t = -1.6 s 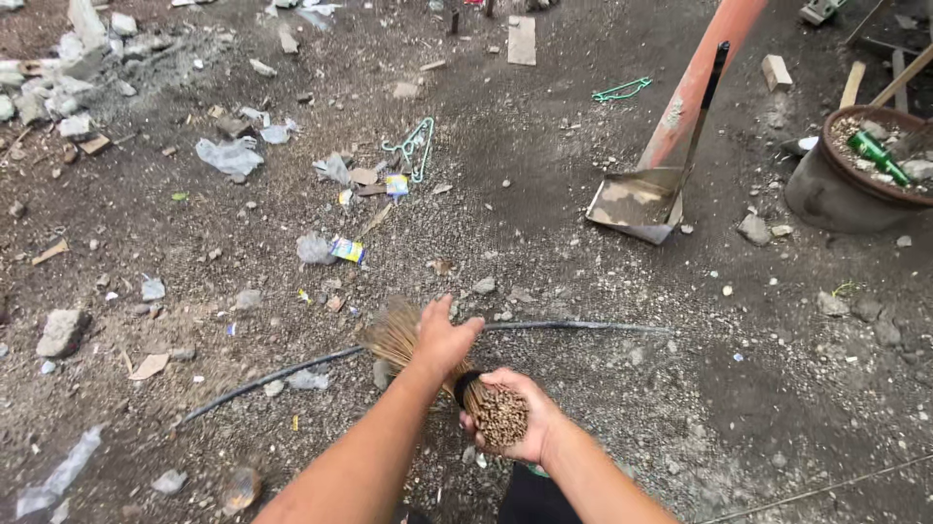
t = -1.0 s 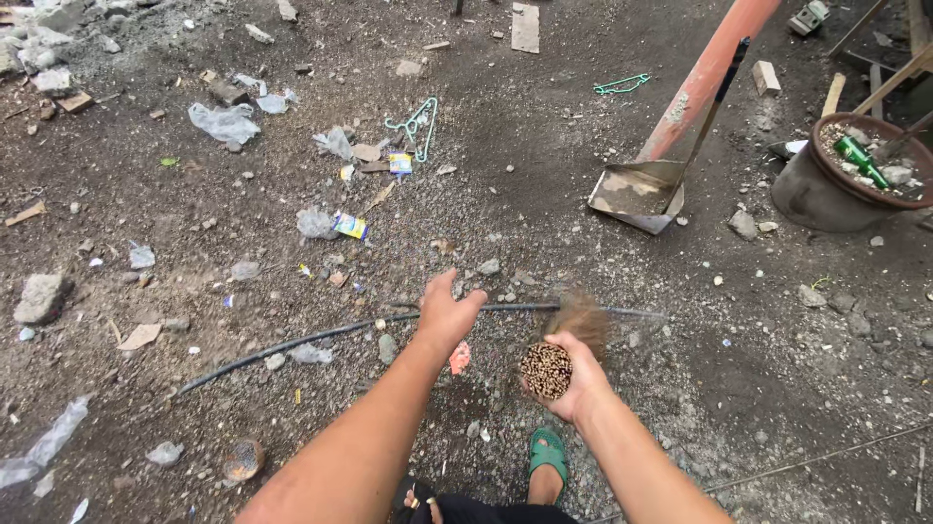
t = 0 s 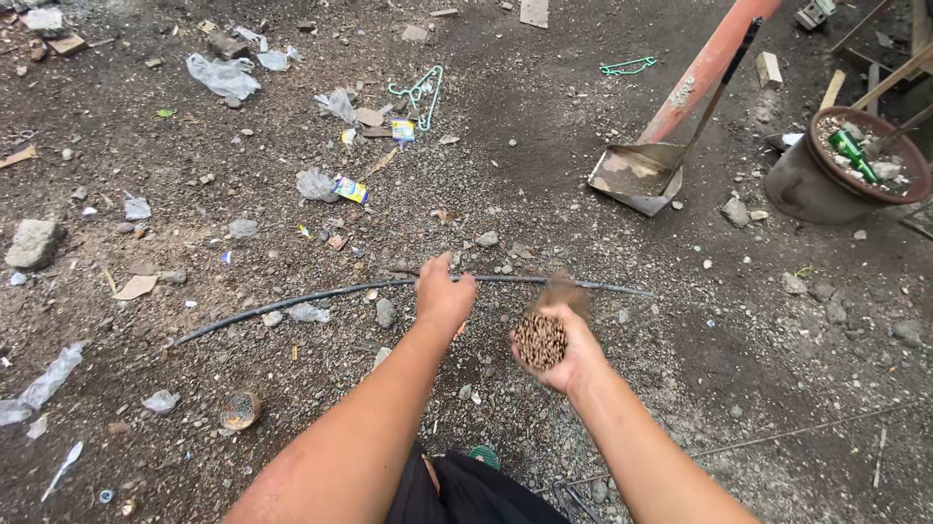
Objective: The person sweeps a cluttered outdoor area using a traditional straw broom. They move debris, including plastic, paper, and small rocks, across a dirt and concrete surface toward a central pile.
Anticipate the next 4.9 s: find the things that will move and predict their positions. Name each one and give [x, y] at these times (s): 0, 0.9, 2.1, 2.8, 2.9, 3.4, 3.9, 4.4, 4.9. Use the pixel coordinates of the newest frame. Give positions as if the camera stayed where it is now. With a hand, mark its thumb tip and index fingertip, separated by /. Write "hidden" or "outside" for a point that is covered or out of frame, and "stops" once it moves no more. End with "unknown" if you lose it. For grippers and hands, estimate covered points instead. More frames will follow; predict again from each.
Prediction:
straw broom: [550, 320] [491, 354] [470, 376] [350, 340] [395, 336] [423, 309] [555, 210] [521, 220] [447, 122]
left hand: [467, 276]/[446, 253] [412, 291]/[392, 272] [358, 289]/[340, 263] [367, 297]/[350, 274] [387, 295]/[372, 272] [444, 251]/[423, 231] [511, 193]/[484, 175] [504, 164]/[478, 148] [479, 118]/[443, 111]
right hand: [542, 310]/[527, 317] [491, 345]/[473, 356] [464, 363]/[455, 367] [377, 379]/[362, 375] [404, 366]/[387, 372] [458, 307]/[432, 317] [575, 217]/[556, 228] [515, 217]/[507, 230] [480, 142]/[461, 159]

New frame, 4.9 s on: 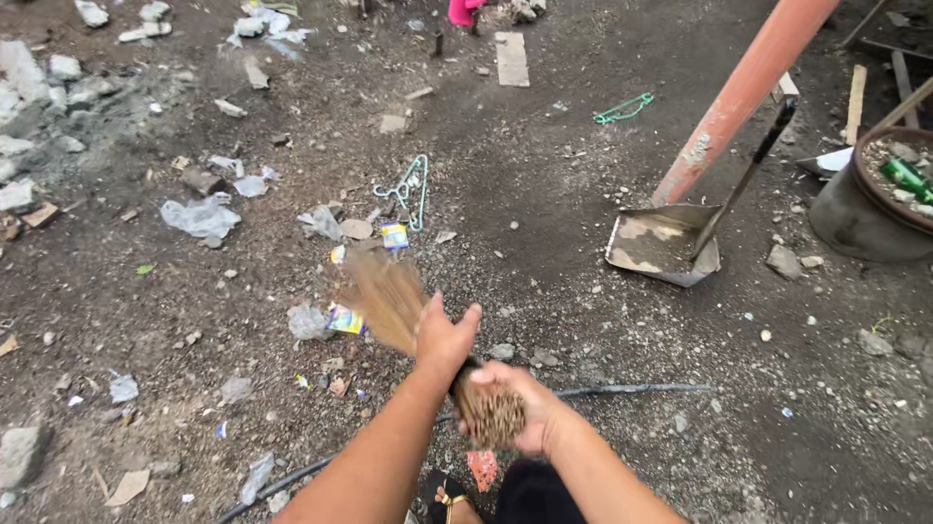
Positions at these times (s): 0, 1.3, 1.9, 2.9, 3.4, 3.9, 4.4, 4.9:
straw broom: [434, 349] [610, 302] [529, 321] [551, 293] [659, 355] [576, 304] [640, 310] [557, 289]
left hand: [476, 310]/[434, 294] [542, 254]/[497, 241] [536, 260]/[496, 247] [530, 262]/[499, 247] [545, 263]/[519, 255] [541, 272]/[533, 262] [550, 250]/[517, 239] [547, 250]/[516, 242]
right hand: [478, 376]/[457, 394] [603, 294]/[590, 304] [565, 322]/[546, 340] [593, 300]/[567, 319] [634, 330]/[622, 339] [625, 293]/[590, 305] [621, 301]/[607, 310] [600, 290]/[572, 307]

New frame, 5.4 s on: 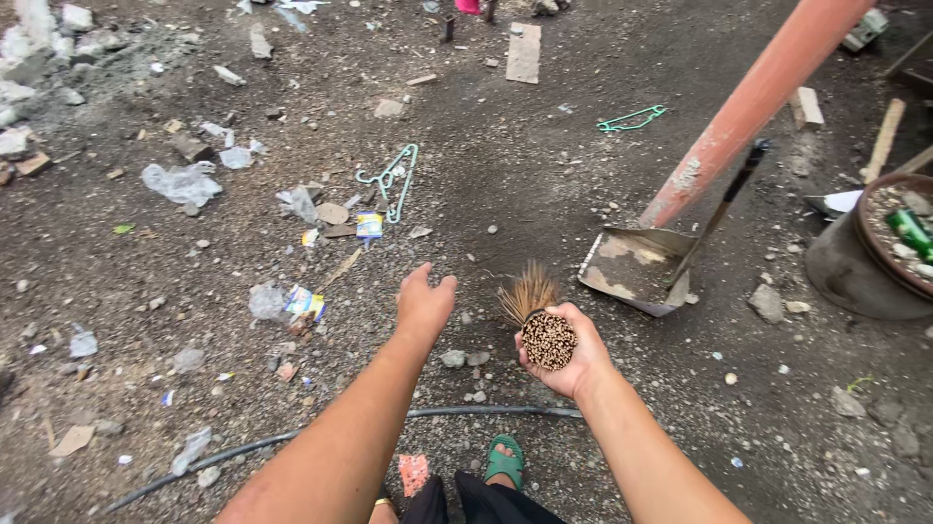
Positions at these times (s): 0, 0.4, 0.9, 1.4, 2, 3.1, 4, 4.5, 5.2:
straw broom: [538, 317] [582, 352] [400, 382] [344, 309] [270, 348] [380, 254] [353, 218] [228, 178] [358, 205]
left hand: [450, 280]/[425, 265] [478, 277]/[452, 263] [399, 287]/[376, 274] [335, 276]/[319, 264] [262, 294]/[248, 285] [336, 217]/[318, 215] [294, 188]/[280, 181] [288, 171]/[276, 160] [328, 184]/[315, 181]
right hand: [551, 310]/[534, 316] [581, 338]/[571, 345] [398, 378]/[393, 391] [355, 324]/[341, 337] [271, 351]/[266, 366] [378, 261]/[380, 276] [333, 232]/[336, 240] [261, 200]/[259, 217] [355, 220]/[359, 231]

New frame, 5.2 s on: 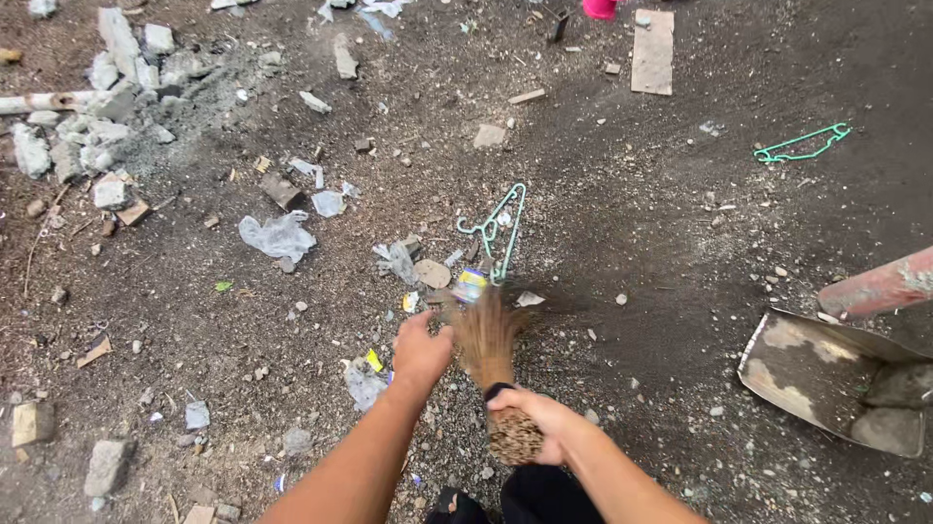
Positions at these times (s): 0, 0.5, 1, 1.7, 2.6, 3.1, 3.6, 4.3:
straw broom: [496, 371] [538, 242] [559, 289] [508, 271] [507, 304] [588, 269] [422, 339] [561, 343]
pale teal clothes hanger: [499, 229] [499, 229] [499, 229] [438, 261] [446, 260] stops
yellow and blue sachet: [469, 285] [286, 273] [283, 295] stops
round cardboard piece: [432, 272] [370, 264] stops
left hand: [452, 332]/[432, 316] [493, 277]/[466, 258] [475, 280]/[447, 263] [473, 273]/[448, 256] [491, 279]/[469, 261] [494, 279]/[474, 265] [475, 270]/[453, 256] [463, 322]/[421, 291]
right hand: [496, 401]/[498, 408] [587, 274]/[561, 269] [547, 310]/[547, 314] [526, 299]/[516, 316] [555, 329]/[535, 337] [571, 292]/[569, 293] [482, 356]/[469, 335] [542, 363]/[539, 369]

